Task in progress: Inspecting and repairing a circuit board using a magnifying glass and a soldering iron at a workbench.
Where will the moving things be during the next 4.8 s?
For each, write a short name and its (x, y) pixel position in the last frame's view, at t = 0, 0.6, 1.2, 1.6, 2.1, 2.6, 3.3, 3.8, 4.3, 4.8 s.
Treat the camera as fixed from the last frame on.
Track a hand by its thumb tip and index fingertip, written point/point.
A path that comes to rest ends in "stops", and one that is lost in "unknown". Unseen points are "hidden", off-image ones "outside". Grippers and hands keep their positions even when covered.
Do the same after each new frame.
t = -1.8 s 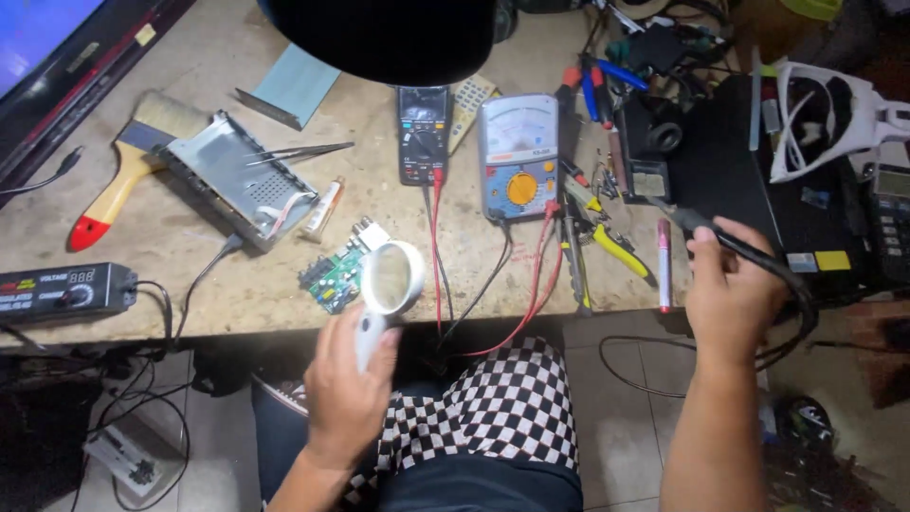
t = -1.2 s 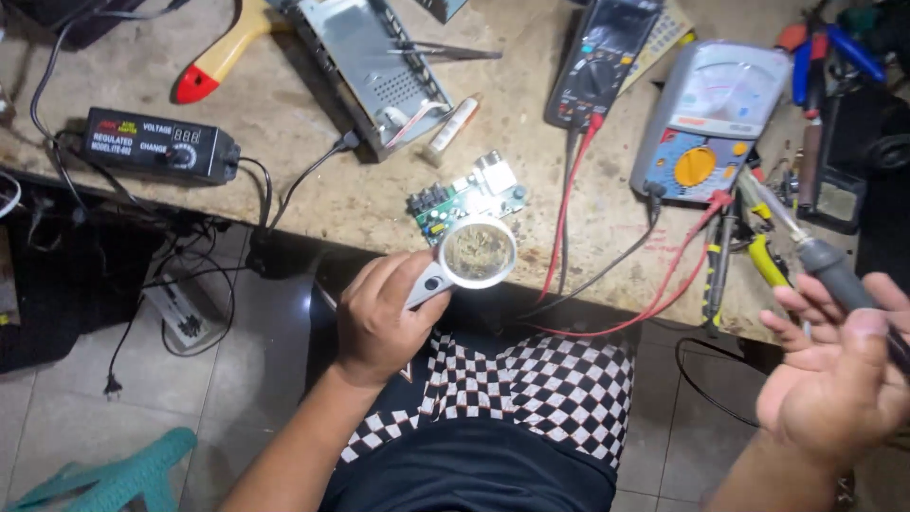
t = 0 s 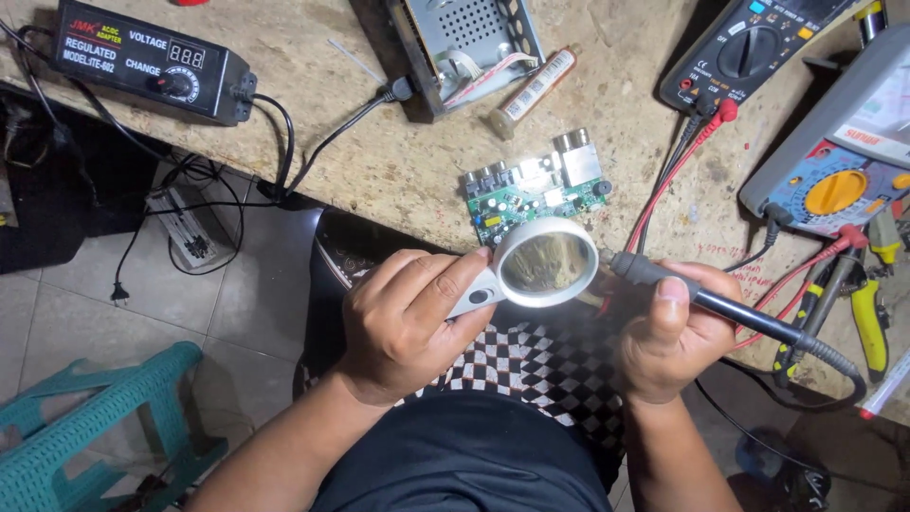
left hand: (498, 283)/(484, 256) (504, 295)/(495, 262) (512, 287)/(501, 257) (510, 277)/(499, 250) (510, 278)/(501, 252) (512, 285)/(500, 262) stops

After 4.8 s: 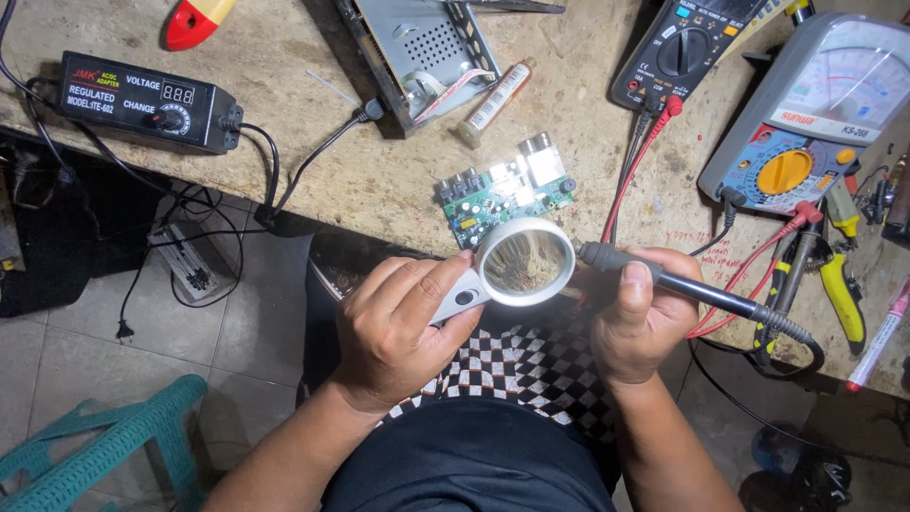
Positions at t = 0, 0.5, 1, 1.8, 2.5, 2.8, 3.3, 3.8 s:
white magnifying glass: (510, 267) (511, 271) (515, 273) (510, 272) (518, 253) (509, 248) stops
soldering iron: (668, 280) (675, 275) (680, 280) (789, 343) (675, 276) (669, 276) (665, 276) (661, 273)
left hand: (484, 282)/(469, 258) (483, 283)/(468, 258) (484, 284)/(470, 263) (481, 296)/(471, 269) (487, 267)/(472, 238) stops
right hand: (635, 269)/(635, 259) (645, 258)/(646, 256) (649, 269)/(648, 261) (788, 329)/(774, 314) (645, 255)/(638, 250) (634, 258)/(632, 254) (629, 259)/(630, 254) (626, 258)/(626, 254)

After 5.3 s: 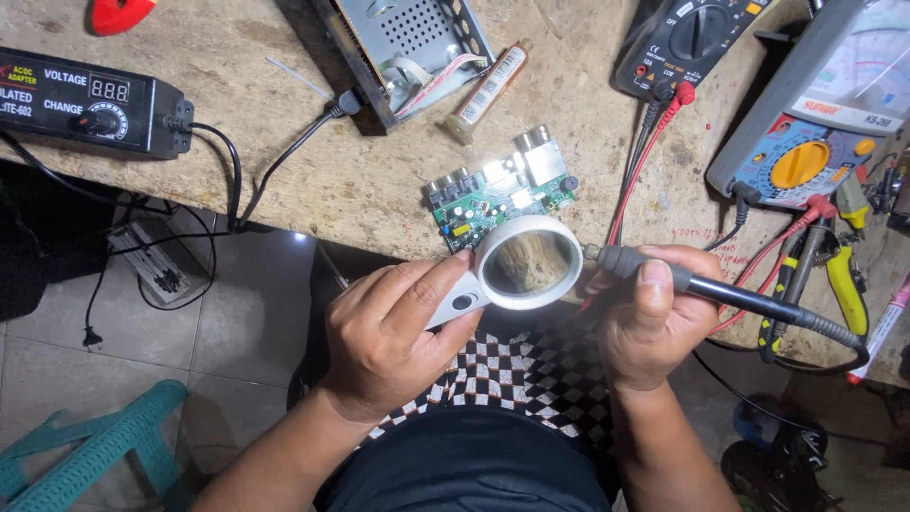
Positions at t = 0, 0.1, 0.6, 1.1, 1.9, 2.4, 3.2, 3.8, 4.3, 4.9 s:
white magnifying glass: (513, 270) (514, 272) (513, 278) (513, 278) (404, 289) (368, 307) (685, 287) (535, 256) (545, 261) (547, 259)
soldering iron: (690, 282) (690, 285) (678, 278) (692, 285) outside outside outside hidden hidden hidden
left hand: (482, 281)/(465, 258) (482, 283)/(466, 262) (480, 289)/(464, 269) (480, 290)/(463, 269) (381, 331)/(351, 312) (364, 357)/(319, 342) (527, 340)/(462, 251) (465, 252)/(464, 166) (461, 239)/(458, 165) (461, 234)/(451, 165)
right hand: (653, 265)/(648, 257) (650, 264)/(647, 256) (633, 258)/(629, 251) (647, 262)/(639, 254) outside outside (636, 338)/(607, 304) (548, 304)/(569, 264) (557, 304)/(586, 264) (560, 303)/(591, 264)

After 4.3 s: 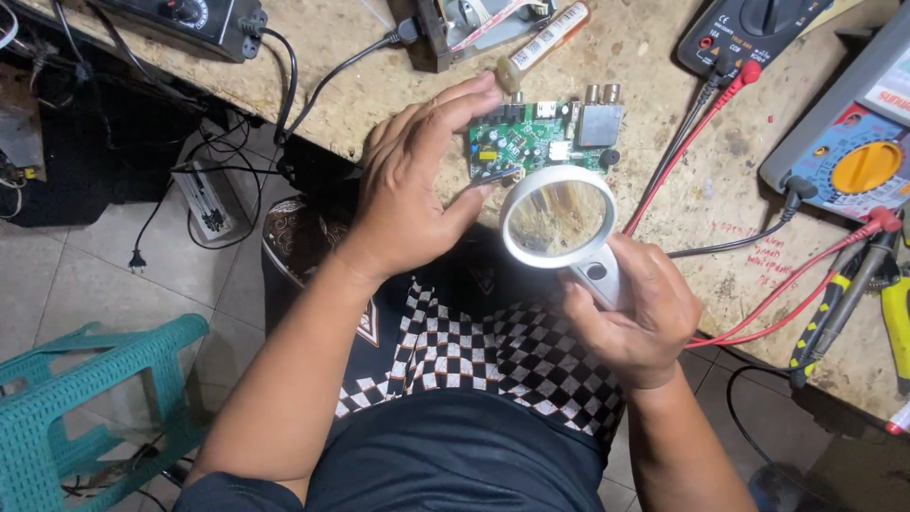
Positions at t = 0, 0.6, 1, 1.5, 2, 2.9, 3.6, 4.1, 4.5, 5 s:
white magnifying glass: (566, 228) (569, 228) (579, 223) (576, 220) (573, 218) (558, 206) (553, 204) (554, 204) (564, 216) (572, 228)
left hand: (485, 192)/(494, 103) (486, 185)/(487, 100) (487, 188)/(482, 97) (486, 189)/(499, 108) (492, 185)/(496, 108) (494, 203)/(491, 98) (482, 210)/(484, 85) (486, 211)/(482, 87) (513, 205)/(482, 87) (501, 192)/(499, 107)
right hand: (570, 275)/(608, 237) (574, 275)/(613, 238) (577, 269)/(620, 234) (575, 272)/(620, 231) (570, 270)/(616, 228) (555, 261)/(606, 217) (553, 258)/(602, 215) (552, 258)/(601, 215) (565, 269)/(611, 229) (573, 277)/(618, 239)

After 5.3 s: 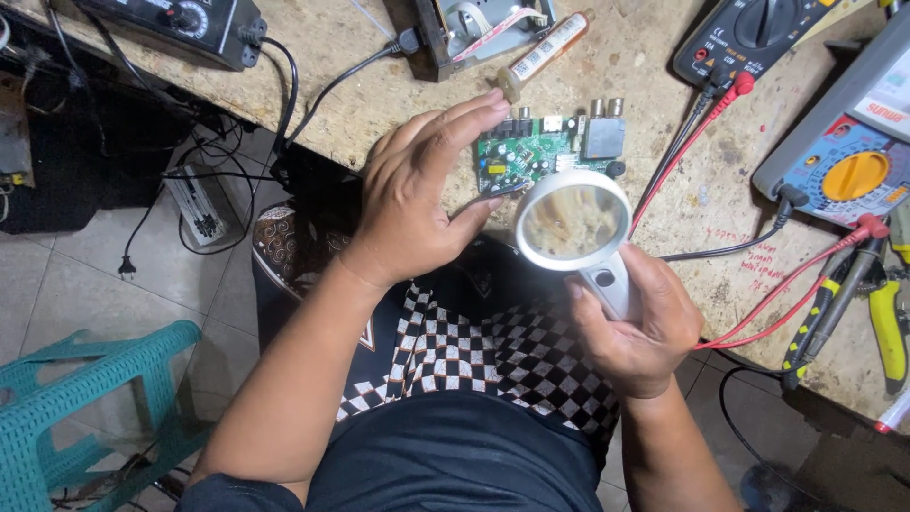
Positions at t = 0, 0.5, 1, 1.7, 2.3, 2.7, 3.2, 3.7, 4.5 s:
white magnifying glass: (579, 232) (714, 225) (721, 239) (682, 233) stops
green circuit board: (549, 151) (529, 161) stops
open metal chassis: (481, 27) (481, 27) outside outside outside outside outside outside outside
left hand: (500, 199)/(500, 114) (300, 109)/(257, 76) (434, 91)/outside (416, 46)/outside (445, 51)/outside (432, 86)/outside (446, 72)/(439, 11) (424, 72)/(408, 16) (263, 259)/(230, 248)
right hand: (583, 283)/(628, 248) (697, 271)/(754, 249) (699, 248)/(763, 210) outside outside outside outside outside outside

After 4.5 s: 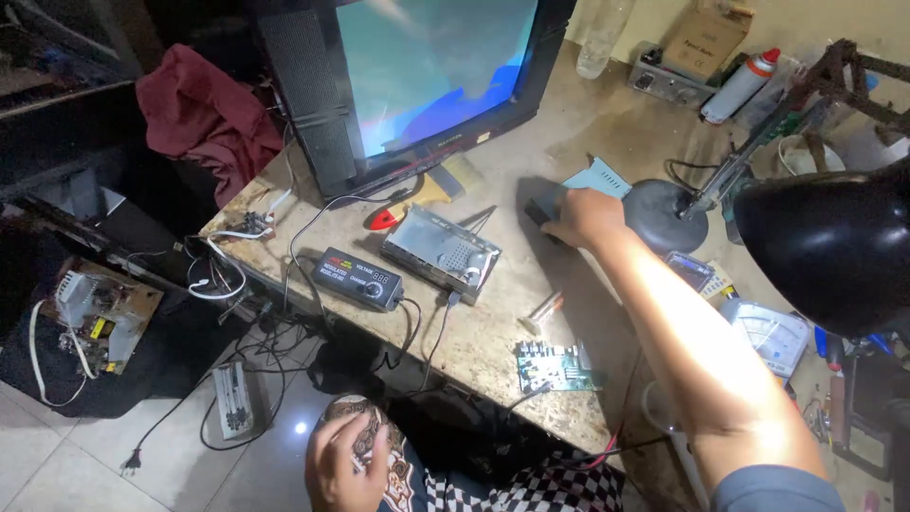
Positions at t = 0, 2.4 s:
left hand: (383, 427)/(366, 417) (404, 191)/(399, 203)

